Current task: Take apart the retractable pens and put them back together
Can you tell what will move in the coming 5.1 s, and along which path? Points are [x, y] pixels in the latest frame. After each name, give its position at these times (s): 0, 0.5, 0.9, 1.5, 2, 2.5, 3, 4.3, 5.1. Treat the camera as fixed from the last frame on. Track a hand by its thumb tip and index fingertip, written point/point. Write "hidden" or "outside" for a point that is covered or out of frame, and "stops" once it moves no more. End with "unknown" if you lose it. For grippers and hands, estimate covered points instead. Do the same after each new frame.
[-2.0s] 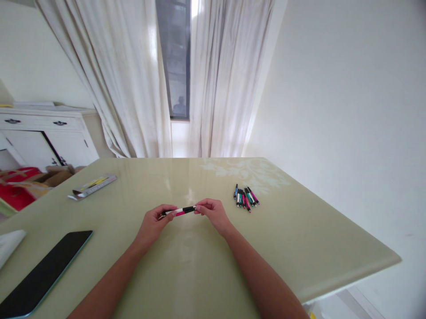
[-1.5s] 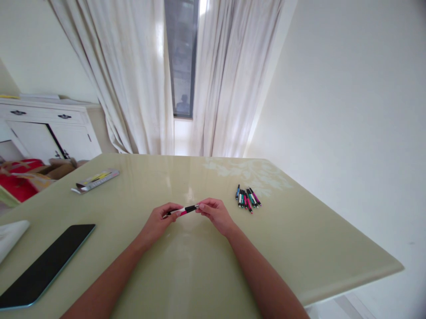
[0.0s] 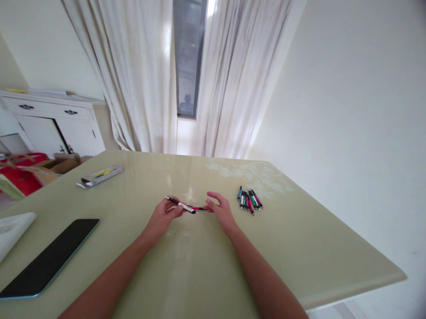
white and black retractable pen: [182, 206] [194, 212] stops
left hand: [184, 205]/[180, 203] [183, 207]/[182, 215] [185, 210]/[183, 220] [186, 213]/[184, 223] [187, 214]/[187, 218] [186, 215]/[188, 218] [184, 214]/[190, 213] [184, 211]/[176, 217] [179, 215]/[179, 217]
right hand: [204, 201]/[204, 196] [194, 213]/[194, 218] [195, 214]/[194, 217] [195, 216]/[194, 218] [195, 216]/[194, 217] [196, 216]/[195, 218] [196, 215]/[195, 217] [195, 216]/[194, 218] [200, 214]/[200, 216]

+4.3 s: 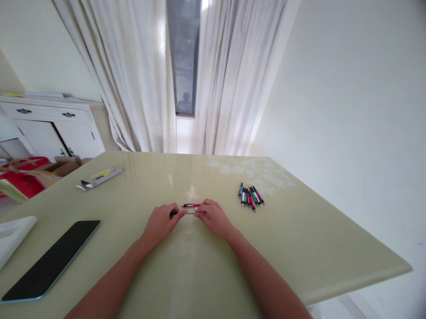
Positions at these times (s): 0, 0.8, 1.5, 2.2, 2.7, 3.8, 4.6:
left hand: [185, 210]/[177, 216] [180, 213]/[181, 215] [186, 216]/[187, 217] [181, 212]/[184, 211] [183, 212]/[184, 213] [189, 213]/[189, 214] [183, 209]/[181, 209]
right hand: [196, 214]/[195, 216] [201, 212]/[201, 214] [197, 209]/[196, 212] [204, 205]/[202, 207] [204, 206]/[201, 208] [192, 215]/[191, 213] [200, 207]/[199, 216]

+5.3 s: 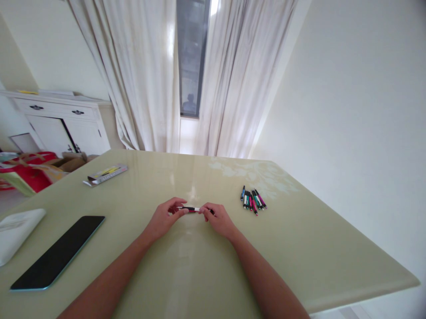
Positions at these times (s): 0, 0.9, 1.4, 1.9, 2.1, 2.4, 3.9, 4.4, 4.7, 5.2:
white and black retractable pen: [196, 209] [197, 210] [197, 212] [197, 211] [197, 211] [203, 202] [224, 203] stops
left hand: [187, 208]/[186, 206] [186, 208]/[186, 211] [187, 211]/[186, 211] [185, 206]/[185, 215] [186, 209]/[184, 217] [186, 207]/[189, 200] [182, 201]/[183, 202] [187, 206]/[187, 205] [186, 206]/[184, 215] [195, 218]/[194, 221]
right hand: [201, 208]/[199, 215] [201, 209]/[199, 217] [201, 209]/[199, 218] [201, 209]/[199, 217] [200, 209]/[199, 217] [208, 201]/[206, 209] [202, 209]/[204, 217] [202, 209]/[202, 217] [202, 209]/[201, 219] [199, 209]/[198, 210]

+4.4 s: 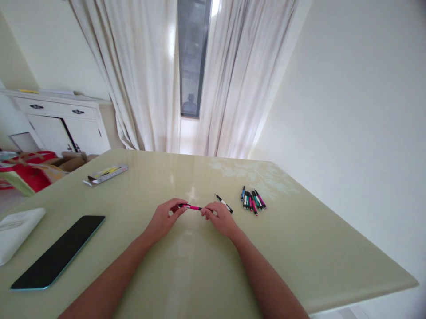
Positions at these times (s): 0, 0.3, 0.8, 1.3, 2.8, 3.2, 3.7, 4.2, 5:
pink retractable pen: [193, 207] [194, 210] [199, 217] [202, 211] [198, 217] [198, 218] [199, 217] stops
black pen grip with metal tip: [202, 209] [203, 208] [206, 206] [193, 211] [188, 217] stops
left hand: [187, 207]/[188, 206] [186, 206]/[184, 215] [195, 218]/[194, 221] [189, 213]/[191, 210] [192, 217]/[191, 218] [192, 217]/[193, 217] [192, 218]/[193, 217] [192, 218]/[193, 218] [188, 214]/[193, 216]
right hand: [202, 209]/[202, 218] [203, 209]/[202, 219] [199, 209]/[199, 211] [199, 215]/[198, 220] stops

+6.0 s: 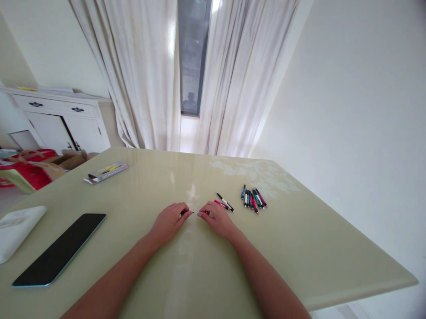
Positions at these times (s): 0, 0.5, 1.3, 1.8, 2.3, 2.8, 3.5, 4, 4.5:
thin pen ink refill: [195, 212] [198, 209] [215, 193] [215, 193] [217, 197] [215, 202] stops
right hand: [198, 214]/[198, 216] [204, 206]/[204, 210] [223, 191]/[223, 193] [224, 190]/[224, 192] [223, 191]/[223, 191] [218, 194]/[218, 196] [215, 196]/[217, 199] stops

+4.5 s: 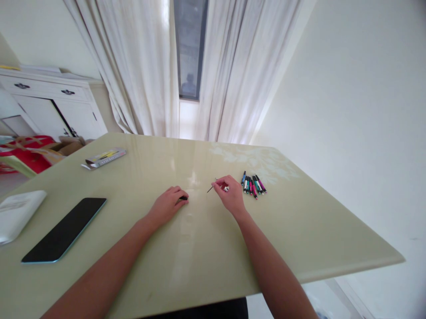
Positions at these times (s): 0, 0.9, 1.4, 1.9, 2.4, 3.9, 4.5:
pink retractable pen: [220, 189] [220, 189] [220, 189] [220, 189] [220, 189] [220, 189] [217, 197]
black pen grip with metal tip: [183, 198] [175, 217] [175, 217] [175, 217] hidden [190, 199] [186, 196]
thin pen ink refill: [212, 187] [214, 184] [223, 179] [222, 185] [217, 191] hidden hidden
left hand: [188, 200]/[188, 199] [227, 284]/[242, 247] [194, 206]/[183, 216] [193, 202]/[182, 219] [187, 193]/[182, 213] [191, 204]/[194, 204] [189, 200]/[191, 201]
right hand: [214, 183]/[216, 185] [220, 179]/[221, 182] [231, 173]/[230, 176] [229, 176]/[230, 181] [225, 182]/[226, 187] [220, 196]/[220, 187] [218, 195]/[218, 198]

